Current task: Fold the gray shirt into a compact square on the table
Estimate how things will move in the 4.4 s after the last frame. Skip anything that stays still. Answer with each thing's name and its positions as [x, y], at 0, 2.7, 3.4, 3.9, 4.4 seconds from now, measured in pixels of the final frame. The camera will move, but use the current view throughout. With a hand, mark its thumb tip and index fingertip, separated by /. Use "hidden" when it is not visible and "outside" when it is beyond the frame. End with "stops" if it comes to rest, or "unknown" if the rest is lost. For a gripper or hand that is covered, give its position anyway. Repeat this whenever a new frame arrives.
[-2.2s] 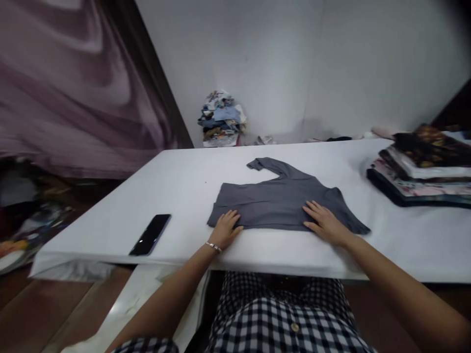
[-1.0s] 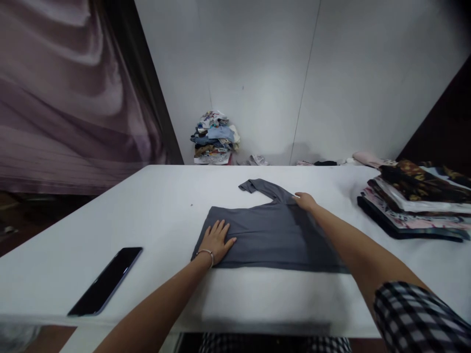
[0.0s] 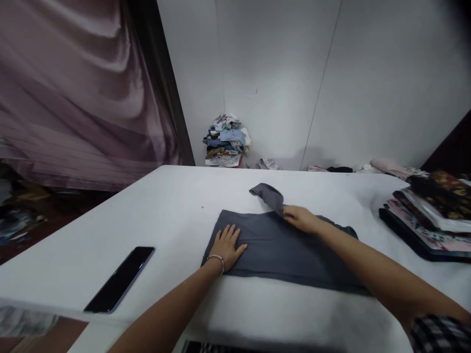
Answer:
gray long-sleeved shirt: [283, 248] [296, 245] [296, 250] [301, 256] [308, 261]
left hand: [246, 244]/[240, 229] [245, 213]/[245, 209] [242, 227]/[242, 228] [254, 247]/[256, 241] [323, 225]/[317, 224]
right hand: [287, 217]/[282, 218] [335, 137]/[331, 141] unknown

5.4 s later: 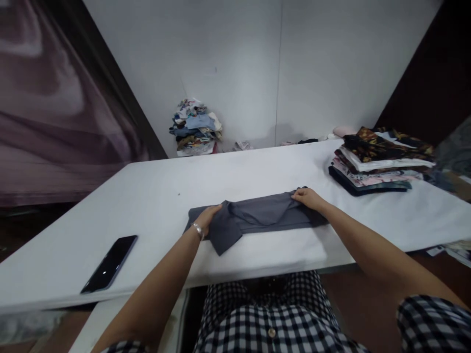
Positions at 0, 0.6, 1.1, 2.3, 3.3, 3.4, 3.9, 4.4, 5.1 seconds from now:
left hand: [223, 205]/[227, 211] [230, 236]/[225, 236] [188, 211]/[197, 213] [195, 219]/[195, 219] [216, 206]/[214, 210] [216, 202]/[214, 207] [218, 199]/[215, 202] [225, 208]/[221, 209] [223, 207]/[218, 209]
right hand: [291, 196]/[298, 201] [294, 204]/[295, 203] [300, 195]/[302, 196] [292, 196]/[291, 198] [280, 195]/[280, 198] [280, 191]/[280, 195] [287, 179]/[286, 183] [294, 196]/[294, 197] [300, 189]/[296, 185]

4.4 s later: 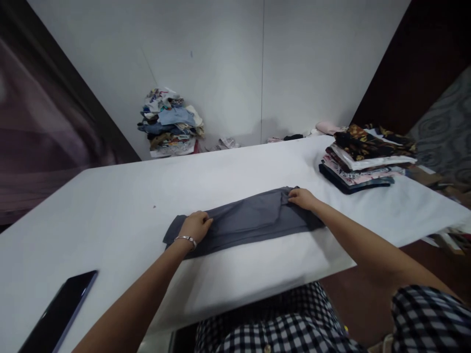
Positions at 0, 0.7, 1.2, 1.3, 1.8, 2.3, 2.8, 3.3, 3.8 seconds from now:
left hand: [213, 221]/[208, 224] [210, 219]/[205, 222] [208, 217]/[206, 220] [208, 218]/[206, 219] [207, 222]/[201, 223] [203, 229]/[197, 228] [176, 229]/[179, 227] [185, 221]/[187, 223] [196, 217]/[195, 222]
right hand: [288, 199]/[288, 200] [294, 191]/[289, 188] [280, 199]/[283, 205] [282, 198]/[283, 203] [291, 196]/[293, 202] [284, 198]/[292, 204] [281, 204]/[288, 206] [275, 193]/[273, 194] [259, 199]/[259, 201]

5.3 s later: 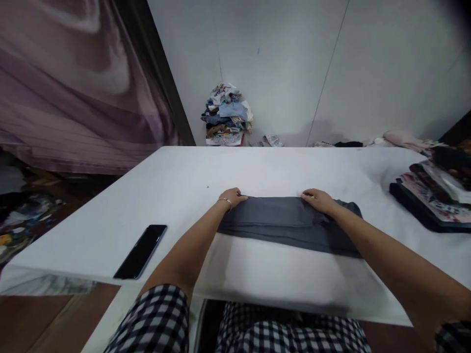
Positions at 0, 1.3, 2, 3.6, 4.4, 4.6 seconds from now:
gray long-sleeved shirt: [283, 221] [284, 219] [291, 221] [325, 227] [317, 223] [319, 223]
left hand: [245, 197]/[240, 196] [242, 217]/[245, 216] [223, 207]/[219, 203] [291, 190]/[286, 196] [264, 211]/[261, 209] [266, 209]/[262, 206]
right hand: [302, 196]/[300, 197] [348, 214]/[338, 208] [306, 225]/[304, 210] [306, 202]/[291, 199] [288, 219]/[288, 202] [286, 219]/[287, 203]

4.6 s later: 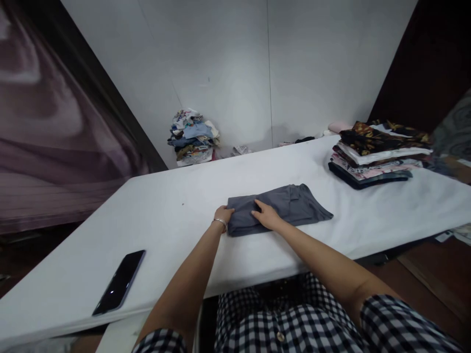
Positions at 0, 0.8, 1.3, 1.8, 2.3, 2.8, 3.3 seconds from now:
gray long-sleeved shirt: [280, 208] [285, 204] [285, 206] [291, 204] stops
left hand: [236, 209]/[233, 207] [263, 201]/[258, 199] [263, 201]/[262, 204] [269, 201]/[265, 203] [275, 189]/[271, 182] [291, 192]/[283, 188] [295, 195]/[288, 191]
right hand: [252, 211]/[251, 199] [294, 196]/[294, 194] [290, 207]/[288, 196] [304, 201]/[303, 199] [303, 201]/[302, 197] [308, 204]/[301, 191] [310, 203]/[302, 191]

